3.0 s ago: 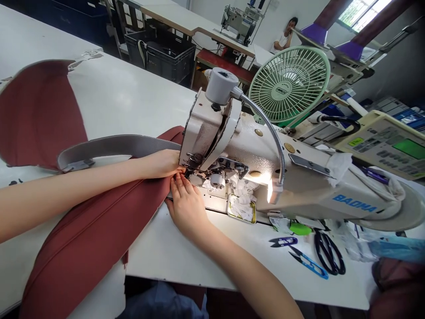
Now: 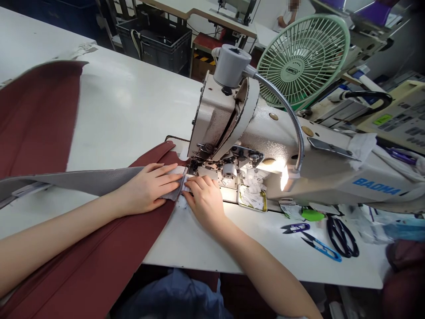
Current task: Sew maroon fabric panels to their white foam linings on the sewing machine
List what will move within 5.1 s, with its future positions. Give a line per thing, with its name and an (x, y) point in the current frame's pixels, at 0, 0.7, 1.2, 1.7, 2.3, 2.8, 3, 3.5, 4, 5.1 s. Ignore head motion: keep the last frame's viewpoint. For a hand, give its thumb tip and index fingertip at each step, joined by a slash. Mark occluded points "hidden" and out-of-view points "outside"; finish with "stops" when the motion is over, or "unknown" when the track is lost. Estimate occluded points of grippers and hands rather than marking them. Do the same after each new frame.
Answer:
long maroon fabric assembly: (123, 226) (119, 229) (119, 229) (119, 229) (117, 231) (126, 222) (131, 220) (126, 231) (128, 228) (116, 217)
left hand: (166, 192)/(181, 185) (165, 195)/(178, 191) (164, 194)/(179, 188) (165, 193)/(179, 190) (165, 195)/(177, 190) (177, 181)/(188, 171) (181, 179)/(192, 171) (185, 202)/(190, 180) (179, 198)/(189, 185) (170, 185)/(182, 171)
right hand: (183, 190)/(186, 186) (195, 189)/(187, 187) (186, 190)/(184, 188) (188, 190)/(185, 188) (193, 191)/(178, 186) (195, 183)/(189, 173) (200, 183)/(192, 172) (198, 183)/(193, 175) (197, 185)/(193, 183) (199, 184)/(195, 173)

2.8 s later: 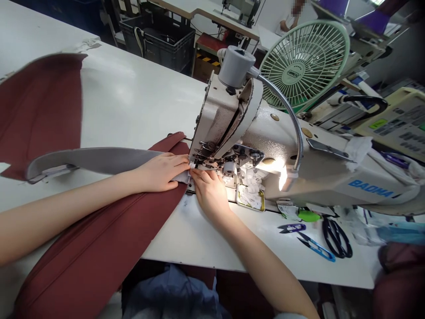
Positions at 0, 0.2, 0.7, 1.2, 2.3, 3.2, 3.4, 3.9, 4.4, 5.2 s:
long maroon fabric assembly: (126, 217) (132, 215) (126, 226) (128, 223) (117, 212) (70, 177) (52, 139) (119, 191) (121, 194) (147, 185)
left hand: (177, 178)/(189, 169) (181, 177)/(193, 169) (185, 200)/(190, 178) (179, 195)/(189, 183) (170, 182)/(183, 168) outside/(6, 121) unknown
right hand: (195, 181)/(189, 171) (200, 181)/(193, 170) (198, 181)/(193, 173) (197, 183)/(193, 181) (199, 181)/(195, 171) (136, 184)/(133, 172) (122, 165)/(128, 149) (167, 198)/(163, 170) (160, 162)/(151, 157) (169, 160)/(157, 148)

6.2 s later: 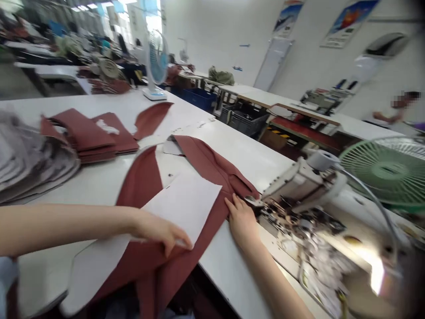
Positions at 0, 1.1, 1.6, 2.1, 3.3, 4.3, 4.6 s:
long maroon fabric assembly: (212, 177) (206, 168) (211, 175) (217, 174) (223, 175) (227, 166) (229, 165)
wide maroon panel with white foam backing: (149, 235) (185, 232) (193, 239) (201, 236) (205, 230) (216, 230) (218, 224)
left hand: (166, 249)/(192, 254) (238, 198)/(240, 198) (244, 211)/(247, 216) (252, 214)/(254, 219) (248, 216)/(255, 222) (238, 231)/(245, 238) (242, 224)/(250, 231)
right hand: (235, 211)/(227, 199) (233, 224)/(231, 219) (238, 236)/(237, 232) (247, 238)/(244, 234) (242, 249)/(239, 245) (238, 263)/(235, 264) (244, 251)/(240, 251)

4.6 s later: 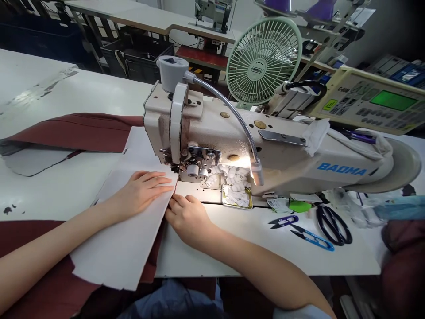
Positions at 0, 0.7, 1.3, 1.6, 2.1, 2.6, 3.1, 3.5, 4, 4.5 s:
long maroon fabric assembly: (90, 133) (108, 133) (111, 134) (111, 134) (87, 133) (78, 131) (82, 131) (82, 130) (86, 127) (93, 123)
wide maroon panel with white foam backing: (126, 213) (128, 207) (129, 209) (129, 210) (132, 205) (128, 204) (128, 204) (128, 203) (132, 195) (138, 185)
green and white label: (299, 206) (299, 206) (300, 209) (301, 206) (176, 183) (174, 180) (172, 177) hidden hidden hidden
left hand: (158, 191)/(172, 190) (161, 190)/(173, 190) (160, 192)/(172, 190) (161, 192)/(172, 190) (159, 192)/(171, 187) (159, 189)/(174, 186) (155, 189)/(172, 181) (155, 190)/(174, 185) (157, 184)/(174, 181) (159, 182)/(171, 178)
right hand: (171, 213)/(170, 214) (265, 208)/(259, 204) (304, 213)/(309, 211) (308, 213)/(310, 214) (186, 192)/(184, 193) (185, 190)/(173, 186) (178, 190)/(165, 186) (179, 198)/(169, 195) (169, 205)/(167, 199) (170, 212)/(171, 204)

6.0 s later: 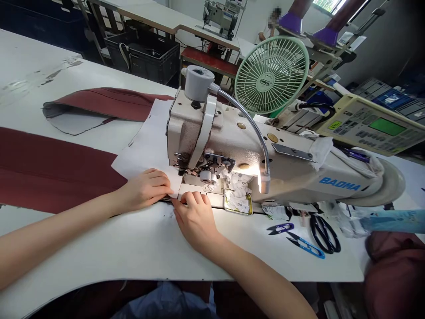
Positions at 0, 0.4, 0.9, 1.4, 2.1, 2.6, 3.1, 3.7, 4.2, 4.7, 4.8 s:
long maroon fabric assembly: (73, 173) (75, 157) (70, 150) (64, 150) (90, 160) outside outside outside outside (36, 249) (56, 254)
wide maroon panel with white foam backing: (149, 151) (153, 136) (155, 126) (155, 125) (158, 131) (13, 162) (101, 134) (97, 154) (97, 154) (114, 163) (119, 182)
curved maroon panel with white foam backing: hidden hidden hidden hidden hidden hidden hidden (183, 310) (92, 225) outside (39, 128)
green and white label: hidden hidden hidden (183, 123) (177, 123) (39, 143) hidden hidden hidden hidden hidden
left hand: (166, 190)/(173, 193) (172, 181)/(175, 183) (176, 171)/(178, 174) (176, 172)/(177, 176) (95, 128)/(88, 124) (14, 210)/(45, 184) (157, 163)/(154, 145) outside/(199, 289) unknown
right hand: (177, 207)/(174, 201) (180, 195)/(175, 186) (183, 192)/(178, 185) (184, 192)/(176, 184) (184, 192)/(177, 187) (174, 218)/(163, 213) (200, 273)/(197, 257) outside (153, 243)/(143, 238) (137, 205)/(129, 189) (145, 212)/(136, 197)

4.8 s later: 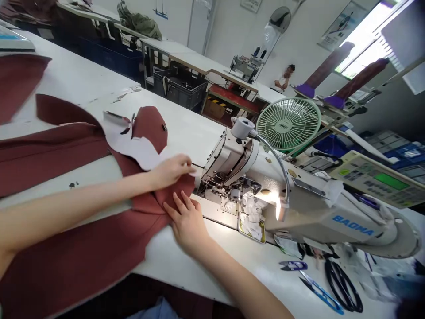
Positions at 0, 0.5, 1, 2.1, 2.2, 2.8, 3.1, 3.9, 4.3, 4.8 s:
long maroon fabric assembly: (113, 235) (136, 240) (136, 246) (144, 244) (145, 244) (151, 238) (153, 246) (158, 250) (161, 246) (158, 246)
wide maroon panel with white foam backing: (159, 186) (158, 194) (158, 200) (162, 202) (163, 202) (166, 198) (165, 192) (171, 202) (170, 195) (178, 199)
curved maroon panel with white foam backing: (123, 137) (136, 158) (135, 160) (143, 159) (144, 159) (147, 158) (150, 159) (149, 163) (149, 167) (151, 175)
left hand: (184, 165)/(191, 167) (190, 193)/(195, 194) (188, 191)/(194, 191) (193, 190)/(198, 193) (193, 190)/(198, 194) (197, 189)/(199, 193) (200, 193)/(196, 196) (199, 191)/(196, 194) (200, 193)/(197, 196) (193, 196)/(192, 201)
right hand: (171, 218)/(165, 202) (177, 223)/(169, 207) (177, 223)/(170, 208) (182, 222)/(178, 206) (182, 225)/(179, 209) (188, 222)/(183, 206) (191, 218)/(186, 202) (193, 215)/(189, 201) (192, 214)/(190, 202) (257, 232)/(253, 228)

